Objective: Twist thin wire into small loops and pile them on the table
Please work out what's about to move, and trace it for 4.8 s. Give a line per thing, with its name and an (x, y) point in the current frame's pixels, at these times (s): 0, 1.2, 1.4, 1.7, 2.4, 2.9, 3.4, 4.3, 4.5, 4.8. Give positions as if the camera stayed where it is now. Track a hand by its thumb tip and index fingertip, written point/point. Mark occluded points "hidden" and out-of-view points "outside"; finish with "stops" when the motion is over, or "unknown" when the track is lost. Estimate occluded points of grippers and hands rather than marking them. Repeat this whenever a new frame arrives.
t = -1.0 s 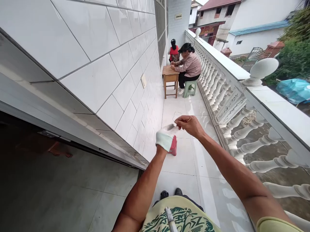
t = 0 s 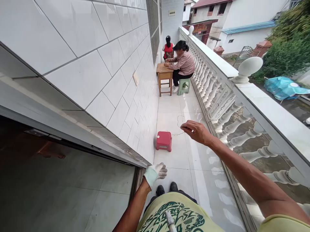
long curly thin wire: (179, 126) hidden hidden outside outside outside hidden hidden hidden hidden
left hand: (166, 160)/(166, 166) outside outside outside outside outside unknown
right hand: (183, 128)/(181, 130) outside outside outside outside outside unknown

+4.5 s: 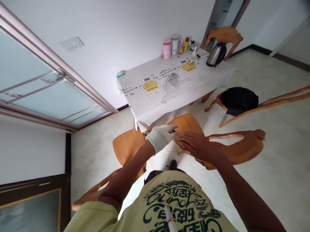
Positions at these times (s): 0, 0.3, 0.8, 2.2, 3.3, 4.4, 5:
long curly thin wire: hidden hidden hidden (144, 78) (147, 89) (130, 83) (131, 83)
left hand: (177, 133)/(178, 131) (181, 124)/(178, 129) (174, 94)/(175, 96) (142, 83)/(144, 85) (137, 93)/(140, 96) (138, 100)/(135, 99) (137, 99)/(135, 98)
right hand: (183, 143)/(181, 146) (185, 132)/(184, 137) (184, 103)/(183, 105) (146, 76)/(144, 78) (148, 82)/(148, 84) (134, 79)/(135, 80) (139, 75)/(139, 76)

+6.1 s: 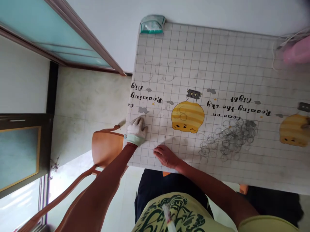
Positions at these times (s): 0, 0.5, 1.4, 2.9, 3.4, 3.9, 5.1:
left hand: (146, 126)/(143, 118) (146, 127)/(144, 118) (142, 123)/(132, 117) unknown
right hand: (157, 155)/(152, 155) (158, 155)/(151, 154) (158, 155)/(152, 156) (165, 163)/(161, 165) (193, 160)/(188, 150) (208, 157)/(203, 150) (199, 144)/(196, 142)

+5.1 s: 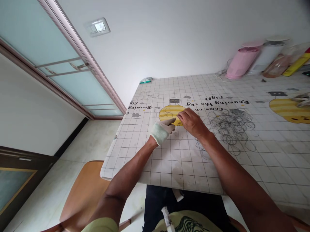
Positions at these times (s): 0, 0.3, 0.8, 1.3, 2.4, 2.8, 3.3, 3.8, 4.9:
short looped thin wire: (173, 117) (173, 114) (174, 115) (172, 116) (169, 122) (170, 120) (170, 120) (169, 122) (166, 125)
left hand: (173, 126)/(176, 120) (171, 122)/(171, 115) (172, 122)/(173, 116) (171, 121)/(175, 120) (169, 118)/(172, 115) (171, 126)/(173, 130) (169, 130)/(167, 131) (161, 128)/(161, 128) (162, 125)/(164, 127)
right hand: (180, 117)/(178, 119) (180, 119)/(179, 109) (181, 116)/(175, 114) (178, 120)/(172, 121) (168, 130)/(173, 134) (174, 123)/(175, 125) (174, 124)/(173, 127) (174, 126)/(173, 129) (168, 132)/(166, 134)

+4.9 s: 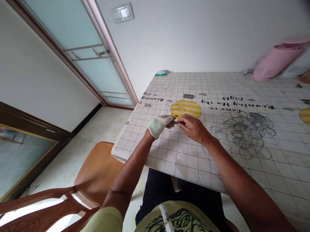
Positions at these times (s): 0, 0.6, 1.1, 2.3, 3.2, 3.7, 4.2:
short looped thin wire: (176, 119) (176, 120) (178, 119) (180, 115) (180, 115) (181, 115) (183, 115)
left hand: (174, 117)/(175, 119) (173, 117)/(175, 121) (176, 116)/(177, 117) (177, 122)/(178, 121) (176, 119)/(177, 119) (178, 120)/(177, 121) (178, 124)/(181, 126)
right hand: (179, 123)/(177, 125) (180, 123)/(179, 124) (179, 122)/(179, 123) (184, 116)/(181, 115) (183, 118)/(184, 126) (185, 117)/(186, 126) (188, 115)/(183, 117)

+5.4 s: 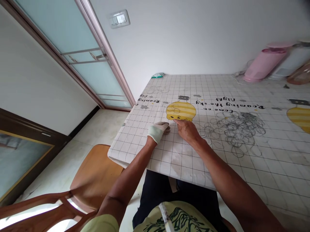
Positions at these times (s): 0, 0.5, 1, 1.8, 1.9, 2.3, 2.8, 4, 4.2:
short looped thin wire: (173, 120) (174, 121) (172, 120) (174, 120) (174, 120) (173, 120) (170, 121) (173, 107) (174, 101)
left hand: (170, 123)/(169, 124) (170, 127)/(170, 128) (170, 118)/(171, 118) (175, 122)/(177, 130) (176, 122)/(176, 130) (171, 123)/(174, 128) (163, 124)/(166, 124) (162, 109)/(162, 114) (163, 109)/(164, 114)
right hand: (179, 125)/(172, 123) (179, 125)/(172, 124) (176, 126)/(171, 125) (175, 120)/(172, 120) (175, 120)/(172, 121) (175, 121)/(173, 122) (173, 123)/(171, 124) (178, 105)/(177, 108) (177, 98)/(177, 100)

